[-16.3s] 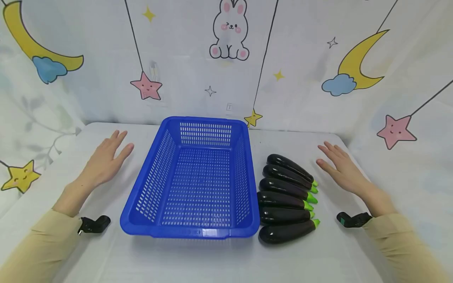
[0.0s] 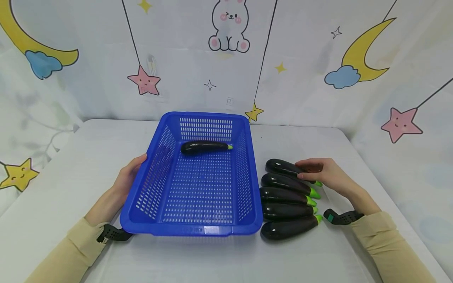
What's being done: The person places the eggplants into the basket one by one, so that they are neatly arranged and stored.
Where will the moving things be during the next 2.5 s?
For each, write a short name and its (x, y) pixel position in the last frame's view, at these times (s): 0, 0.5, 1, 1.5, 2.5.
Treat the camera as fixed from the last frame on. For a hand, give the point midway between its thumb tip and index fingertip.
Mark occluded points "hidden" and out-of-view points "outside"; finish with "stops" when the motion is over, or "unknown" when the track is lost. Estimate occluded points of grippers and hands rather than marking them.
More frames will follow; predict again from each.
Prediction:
dark purple eggplant with green stem: (292, 170) (292, 169) (292, 167) (291, 164) (284, 161)

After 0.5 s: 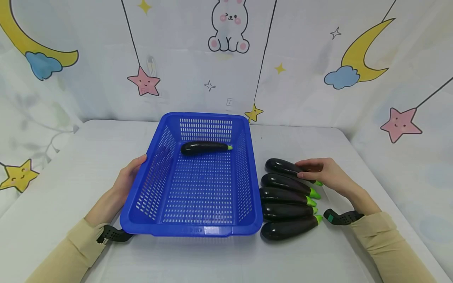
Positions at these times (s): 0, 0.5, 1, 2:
dark purple eggplant with green stem: (292, 169) (292, 167) (291, 164) (284, 161)

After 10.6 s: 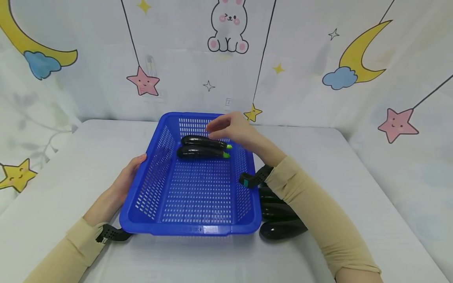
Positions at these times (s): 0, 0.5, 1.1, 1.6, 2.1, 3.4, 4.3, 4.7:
right hand: (209, 132) (224, 133) (249, 141) (278, 152) (290, 162) (300, 183) (296, 184) (295, 184)

